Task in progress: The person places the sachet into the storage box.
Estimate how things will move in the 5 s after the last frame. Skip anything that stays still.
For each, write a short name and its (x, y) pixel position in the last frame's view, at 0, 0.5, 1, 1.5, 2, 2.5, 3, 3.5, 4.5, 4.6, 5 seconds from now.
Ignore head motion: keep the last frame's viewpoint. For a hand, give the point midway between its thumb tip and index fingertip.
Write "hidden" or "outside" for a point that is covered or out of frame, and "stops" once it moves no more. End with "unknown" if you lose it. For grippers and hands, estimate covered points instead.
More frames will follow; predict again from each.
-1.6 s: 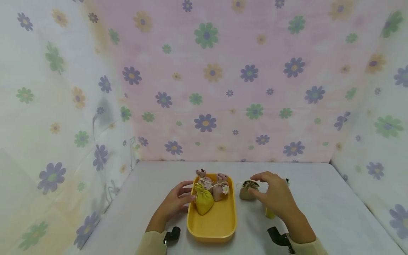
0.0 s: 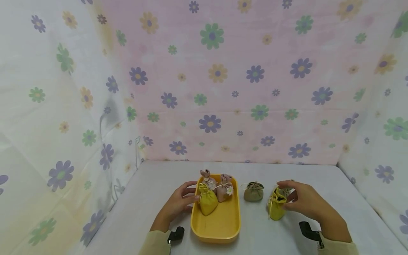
yellow drawstring sachet: (276, 208) (276, 208) (277, 208) (276, 204) (276, 201) (272, 196) (268, 193) (259, 191) (245, 195) (243, 195) (237, 197)
right hand: (274, 196) (272, 196) (272, 195) (274, 193) (274, 190) (273, 185) (269, 180) (262, 179) (244, 182) (242, 183) (236, 185)

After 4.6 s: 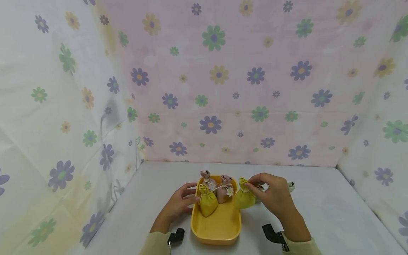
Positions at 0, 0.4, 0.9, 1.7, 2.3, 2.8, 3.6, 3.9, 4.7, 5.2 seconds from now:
yellow drawstring sachet: (244, 196) (238, 198) (231, 201) (228, 205) stops
right hand: (243, 185) (237, 186) (230, 188) (225, 192) (225, 194) (224, 196) (229, 191) (235, 184) (246, 179) (244, 186)

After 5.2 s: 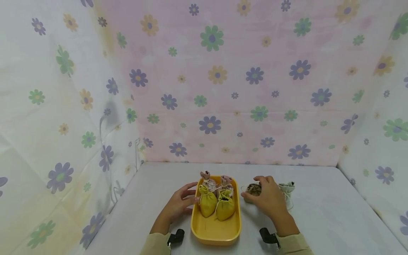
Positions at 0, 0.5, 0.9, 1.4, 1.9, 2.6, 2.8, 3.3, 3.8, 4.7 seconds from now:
olive-brown drawstring sachet: (252, 192) (252, 193) (252, 193) (252, 193) (251, 192) (250, 188) (250, 187) (248, 189) (244, 193) (226, 207)
right hand: (244, 186) (246, 185) (249, 185) (248, 185) (249, 184) (250, 180) (249, 178) (247, 178) (242, 181) (224, 193)

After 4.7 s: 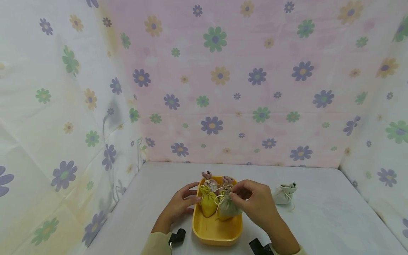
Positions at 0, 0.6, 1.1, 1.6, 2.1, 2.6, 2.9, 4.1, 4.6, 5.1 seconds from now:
olive-brown drawstring sachet: (228, 207) (216, 217) (209, 222) (208, 224) stops
white drawstring sachet: (284, 195) (284, 195) (284, 195) (284, 195) (284, 195) (284, 195) (284, 195) (284, 195) (293, 190) (293, 190)
right hand: (226, 193) (211, 205) (205, 211) (204, 214) (201, 215) (211, 208) (228, 198) (282, 183) (284, 186) (285, 185)

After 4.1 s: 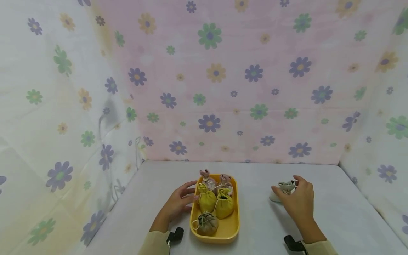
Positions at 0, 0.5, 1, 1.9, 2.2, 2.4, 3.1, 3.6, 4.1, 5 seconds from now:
white drawstring sachet: (281, 191) (281, 192) (280, 192) (279, 189) (276, 189) (273, 190) (260, 195) (247, 203) (236, 209) (227, 219)
right hand: (280, 181) (282, 184) (282, 183) (279, 181) (276, 179) (274, 179) (260, 182) (246, 190) (235, 197) (223, 210)

